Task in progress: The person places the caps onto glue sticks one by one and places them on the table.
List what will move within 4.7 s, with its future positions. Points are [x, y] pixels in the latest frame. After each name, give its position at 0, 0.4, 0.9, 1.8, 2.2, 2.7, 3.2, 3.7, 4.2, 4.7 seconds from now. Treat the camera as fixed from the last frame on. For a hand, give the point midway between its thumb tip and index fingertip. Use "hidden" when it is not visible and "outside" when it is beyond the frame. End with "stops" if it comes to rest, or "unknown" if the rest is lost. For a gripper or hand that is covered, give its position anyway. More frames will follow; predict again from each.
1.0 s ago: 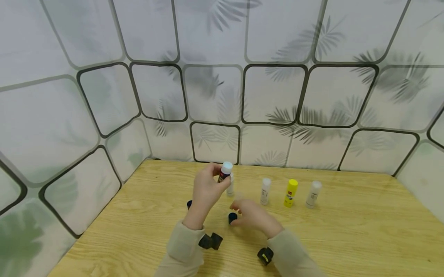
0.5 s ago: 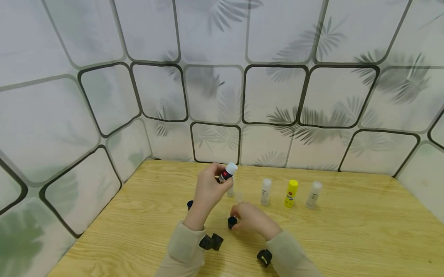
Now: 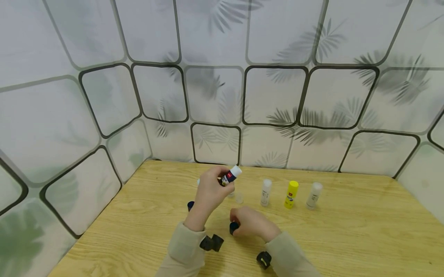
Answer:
dark blue glue stick: [230, 176] [231, 177] [233, 178] [242, 186] [243, 190] stops
dark blue cap: [234, 227] [235, 225] [243, 209] [259, 187] stops
left hand: [232, 178] [233, 178] [234, 179] [243, 187] [246, 190] [249, 190] stops
right hand: [232, 228] [233, 227] [241, 211] [256, 187] [260, 185] stops

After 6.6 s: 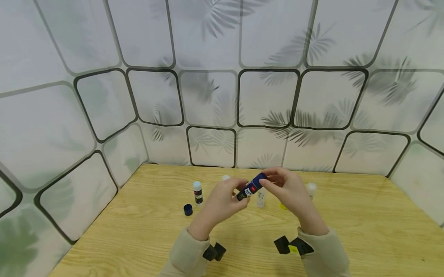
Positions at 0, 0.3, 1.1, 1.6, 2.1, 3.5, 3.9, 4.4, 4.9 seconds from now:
dark blue glue stick: [248, 191] [248, 191] [249, 189] [249, 190] [249, 189] [243, 186] [243, 190] [240, 195] [240, 197]
dark blue cap: [259, 181] [256, 180] [255, 179] [255, 177] [254, 178] [245, 176] [244, 181] [241, 185] [242, 185]
left hand: [249, 191] [250, 193] [251, 193] [251, 192] [250, 192] [231, 183] stops
right hand: [260, 177] [257, 177] [253, 179] [252, 180] [252, 180] [244, 179] [243, 184] [241, 187] [241, 188]

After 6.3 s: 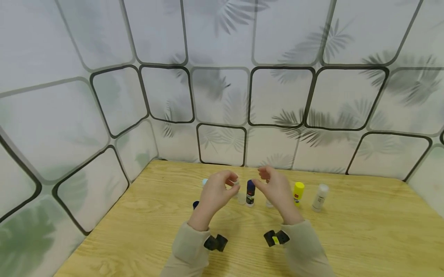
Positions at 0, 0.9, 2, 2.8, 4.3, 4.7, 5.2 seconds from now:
left hand: [239, 182] [237, 181] [234, 174] [236, 184] [234, 183] stops
right hand: [255, 175] [294, 185] [288, 184] [286, 186] [284, 187] [270, 195] [253, 204]

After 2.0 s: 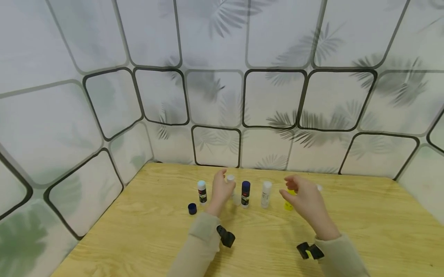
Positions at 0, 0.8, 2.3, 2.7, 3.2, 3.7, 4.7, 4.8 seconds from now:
white glue stick: [230, 183] [230, 187] [228, 182] [229, 184] [227, 183] [225, 182] [211, 179] [211, 179]
left hand: [229, 175] [231, 185] [229, 184] [228, 186] [227, 185] [225, 184] [214, 181] [215, 181]
right hand: [282, 185] [280, 186] [278, 187] [264, 196] [248, 204] [232, 205] stops

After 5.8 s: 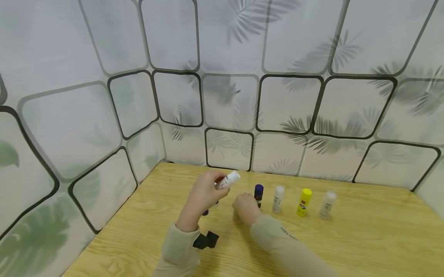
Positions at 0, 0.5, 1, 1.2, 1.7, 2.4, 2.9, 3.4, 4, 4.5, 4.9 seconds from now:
white glue stick: [228, 181] [230, 182] [236, 185] [239, 186] [247, 190] [251, 189] [252, 191] stops
translucent cap: hidden hidden [264, 194] [273, 193] [274, 187] [270, 186] [268, 187] [267, 188] [265, 191] stops
left hand: [229, 183] [231, 184] [236, 187] [239, 189] [247, 193] [250, 192] [253, 193] stops
right hand: [242, 208] [239, 209] [259, 193] [268, 191] [271, 186] [270, 184] [269, 186] [268, 187] [266, 189] stops

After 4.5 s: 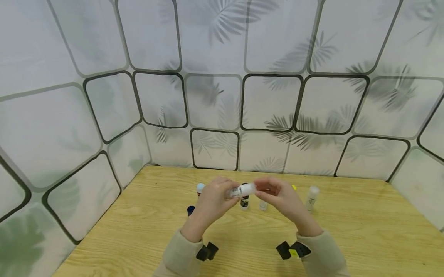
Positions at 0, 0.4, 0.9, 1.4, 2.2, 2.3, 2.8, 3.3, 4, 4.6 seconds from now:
white glue stick: [239, 192] [239, 192] [240, 194] [242, 195] [234, 191] [231, 188] [229, 181] [226, 187] [224, 196] [224, 196]
translucent cap: [250, 189] [249, 190] [250, 190] [252, 190] [241, 185] [238, 181] [231, 173] [227, 179] [224, 186] [224, 187]
left hand: [240, 193] [241, 193] [242, 194] [246, 197] [237, 192] [235, 189] [230, 180] [228, 186] [225, 194] [224, 195]
right hand: [254, 188] [252, 189] [253, 188] [254, 187] [255, 189] [257, 190] [262, 192] stops

